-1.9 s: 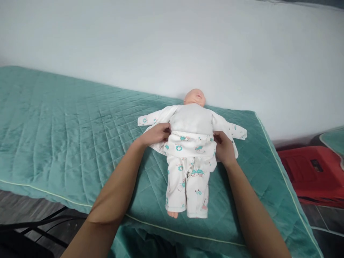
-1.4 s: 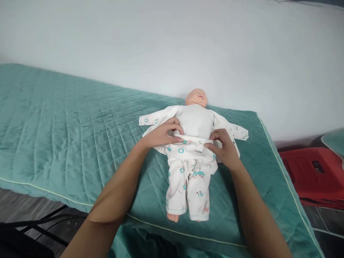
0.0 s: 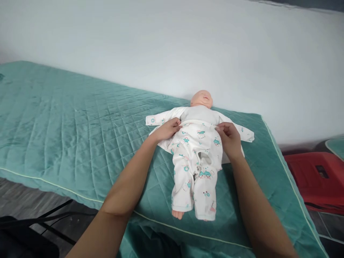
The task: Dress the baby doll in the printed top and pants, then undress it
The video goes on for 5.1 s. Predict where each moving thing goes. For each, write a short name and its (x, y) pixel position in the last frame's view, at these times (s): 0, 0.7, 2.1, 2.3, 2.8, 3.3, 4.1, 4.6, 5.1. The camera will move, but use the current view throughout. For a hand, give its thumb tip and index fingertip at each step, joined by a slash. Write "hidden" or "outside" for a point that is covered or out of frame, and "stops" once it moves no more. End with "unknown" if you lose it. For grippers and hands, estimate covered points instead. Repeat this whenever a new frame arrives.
left hand: (183, 128)/(179, 128) (177, 126)/(173, 125) (182, 133)/(186, 133) (181, 133)/(186, 132) (183, 130)/(186, 128) (179, 137)/(186, 132) (189, 136)/(191, 125) (187, 135)/(189, 130) (189, 134)/(191, 127)
right hand: (217, 128)/(219, 127) (219, 127)/(219, 130) (215, 141)/(214, 137) (215, 141)/(214, 136) (216, 140)/(212, 138) (215, 136)/(210, 134) (212, 139)/(212, 132) (210, 139)/(209, 133) (211, 140)/(208, 134)

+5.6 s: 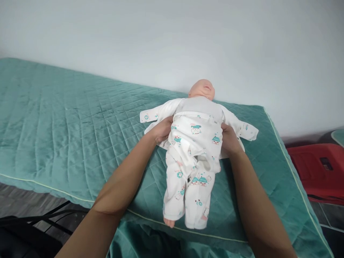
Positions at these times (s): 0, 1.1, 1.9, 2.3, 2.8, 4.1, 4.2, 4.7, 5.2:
white printed baby pants: (193, 164) (194, 162) (193, 164) (193, 163) (192, 156) (193, 151) (193, 151) (192, 148) (194, 160)
left hand: (186, 125)/(186, 122) (180, 122)/(182, 121) (188, 121)/(188, 119) (189, 118)/(185, 119) (186, 104)/(183, 105) (182, 105)/(184, 103) (182, 105)/(186, 102) (172, 122)/(176, 115) (183, 207)/(186, 198)
right hand: (208, 131)/(208, 129) (218, 124)/(218, 122) (208, 127)/(211, 123) (206, 123)/(209, 127) (204, 106)/(208, 112) (207, 106)/(206, 106) (208, 108)/(203, 105) (218, 127)/(214, 118) (191, 213)/(187, 198)

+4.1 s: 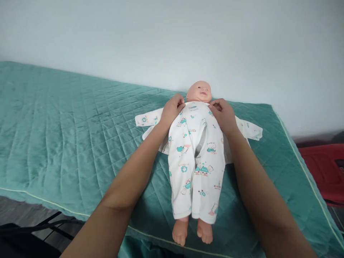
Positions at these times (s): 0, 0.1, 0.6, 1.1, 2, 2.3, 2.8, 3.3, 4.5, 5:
white printed baby pants: (196, 156) (196, 155) (195, 153) (198, 169) (200, 174) (200, 168) (197, 170) (200, 165) (200, 176) (196, 171)
left hand: (183, 105)/(185, 103) (183, 106)/(187, 102) (172, 124)/(176, 116) (186, 224)/(190, 213) (172, 236)/(176, 233) (174, 225)/(177, 224) (165, 235)/(173, 230) (198, 229)/(209, 218) (168, 239)/(172, 231) (170, 237)/(175, 235)
right hand: (210, 106)/(209, 106) (212, 108)/(207, 105) (224, 130)/(219, 120) (196, 231)/(191, 214) (181, 256)/(173, 248) (186, 242)/(174, 236) (194, 240)/(187, 239) (215, 222)/(216, 214) (211, 253)/(210, 247) (195, 233)/(191, 233)

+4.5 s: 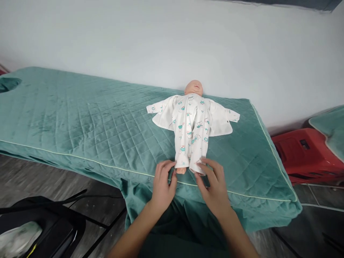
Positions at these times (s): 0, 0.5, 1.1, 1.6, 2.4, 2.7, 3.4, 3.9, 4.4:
left hand: (173, 171)/(176, 163) (174, 168)/(177, 165) (172, 168)/(174, 165) (171, 171)/(173, 165) (172, 153)/(174, 149) (180, 142)/(179, 146) (175, 144)/(173, 149) (169, 142)/(168, 142) (192, 121)/(194, 113)
right hand: (199, 174)/(198, 165) (190, 165)/(187, 166) (189, 168)/(187, 168) (191, 171)/(187, 172) (201, 124)/(197, 114) (197, 112)/(194, 110) (195, 119)/(192, 115) (201, 123)/(199, 118) (199, 121)/(195, 111)

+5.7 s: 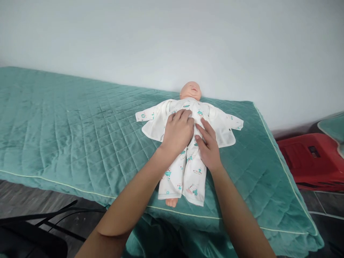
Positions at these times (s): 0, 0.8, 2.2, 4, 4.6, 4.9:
left hand: (191, 124)/(194, 124) (190, 123)/(191, 124) (184, 122)/(184, 123) (175, 104)/(183, 100) (167, 128)/(172, 118) (169, 154)/(173, 144)
right hand: (197, 136)/(195, 123) (199, 137)/(196, 126) (199, 138)/(198, 125) (201, 105)/(198, 103) (208, 121)/(206, 114) (206, 151)/(202, 143)

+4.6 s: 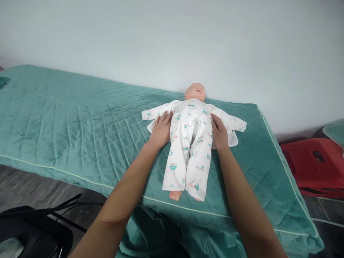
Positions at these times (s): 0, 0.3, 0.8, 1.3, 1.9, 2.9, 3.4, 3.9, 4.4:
left hand: (172, 127)/(177, 118) (173, 152)/(177, 143) (183, 148)/(187, 139) (182, 140)/(185, 133) (173, 150)/(177, 148) (156, 133)/(153, 127) (156, 132)/(148, 128) (180, 139)/(185, 139) (184, 99)/(188, 96)
right hand: (211, 122)/(210, 115) (208, 150)/(205, 143) (205, 152)/(202, 147) (204, 150)/(200, 150) (207, 155)/(202, 155) (227, 128)/(230, 131) (202, 146)/(202, 138) (214, 121)/(211, 131) (197, 102)/(202, 103)

